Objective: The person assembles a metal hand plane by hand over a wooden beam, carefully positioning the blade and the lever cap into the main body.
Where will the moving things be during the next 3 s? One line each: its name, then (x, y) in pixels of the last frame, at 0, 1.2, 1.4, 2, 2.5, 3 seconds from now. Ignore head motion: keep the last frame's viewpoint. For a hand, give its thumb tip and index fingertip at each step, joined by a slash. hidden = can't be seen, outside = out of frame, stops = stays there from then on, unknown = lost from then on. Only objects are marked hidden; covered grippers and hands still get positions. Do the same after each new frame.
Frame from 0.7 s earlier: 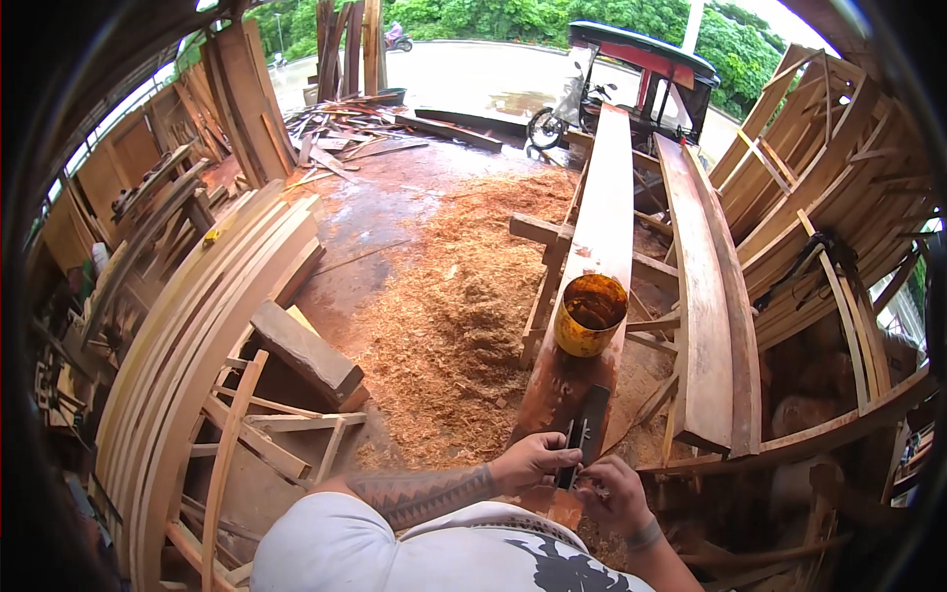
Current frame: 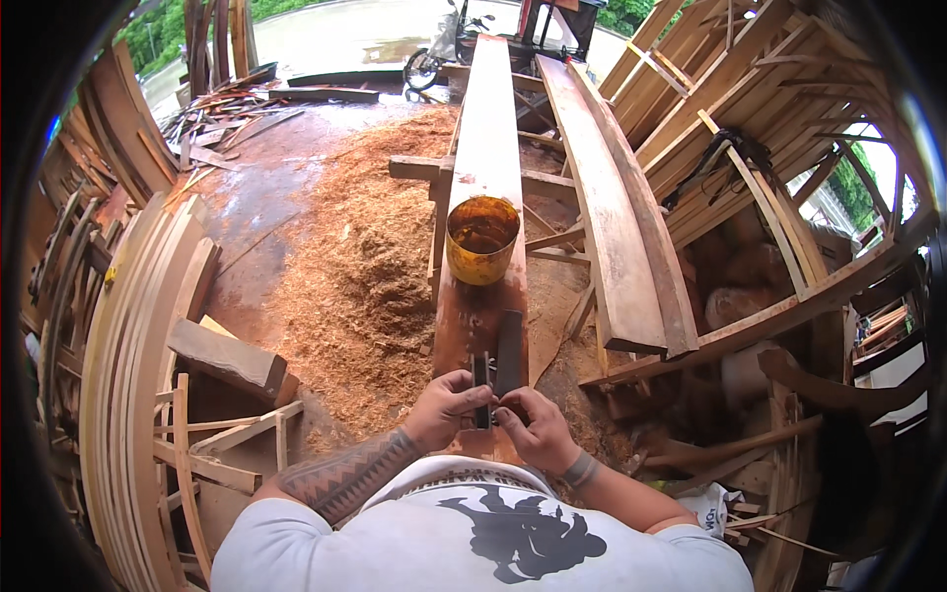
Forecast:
dark metal plane blade assembly: (482, 389) (458, 384) (459, 375) (507, 399) (485, 400) (494, 410)
left hand: (482, 386)/(484, 385) (445, 343)/(464, 377) (442, 330)/(462, 365) (513, 432)/(496, 396) (487, 450)/(473, 392) (500, 429)/(482, 401)
right hand: (497, 413)/(501, 401) (470, 407)/(470, 408) (469, 398)/(469, 402) (486, 406)/(485, 409) (502, 386)/(499, 399) (500, 394)/(491, 412)

